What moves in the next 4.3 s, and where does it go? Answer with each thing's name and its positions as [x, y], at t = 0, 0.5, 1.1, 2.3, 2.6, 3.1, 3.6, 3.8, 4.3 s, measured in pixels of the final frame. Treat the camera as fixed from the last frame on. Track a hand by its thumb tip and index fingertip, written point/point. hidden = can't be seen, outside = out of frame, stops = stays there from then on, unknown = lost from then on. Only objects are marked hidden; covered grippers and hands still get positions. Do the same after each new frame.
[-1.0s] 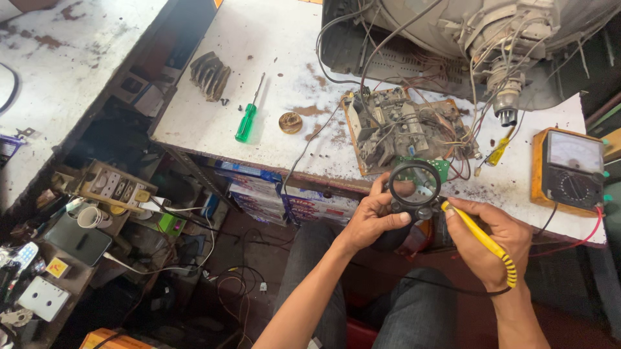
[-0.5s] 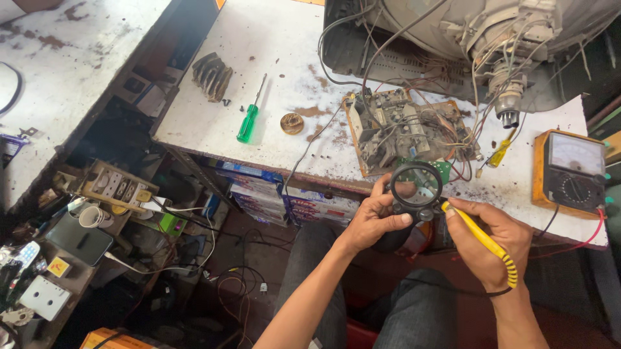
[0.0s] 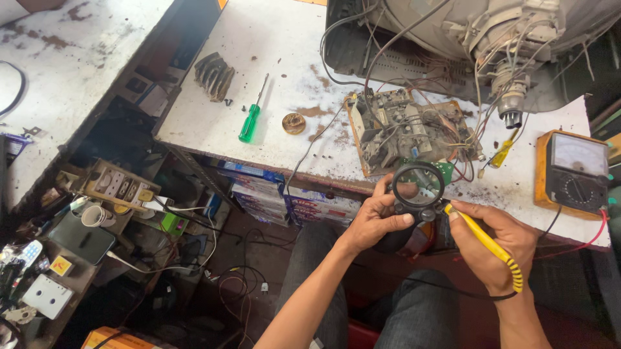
yellow soldering iron: [477, 232] [475, 232] [477, 233] [480, 237] [478, 237] [478, 239] [478, 237] [479, 238] [487, 242]
right hand: [457, 215]/[459, 201] [455, 213]/[457, 201] [457, 215]/[460, 203] [461, 218]/[464, 208] [460, 218]/[464, 208] [458, 220]/[462, 209] [460, 218]/[463, 208] [461, 219]/[464, 209] [467, 222]/[471, 211]

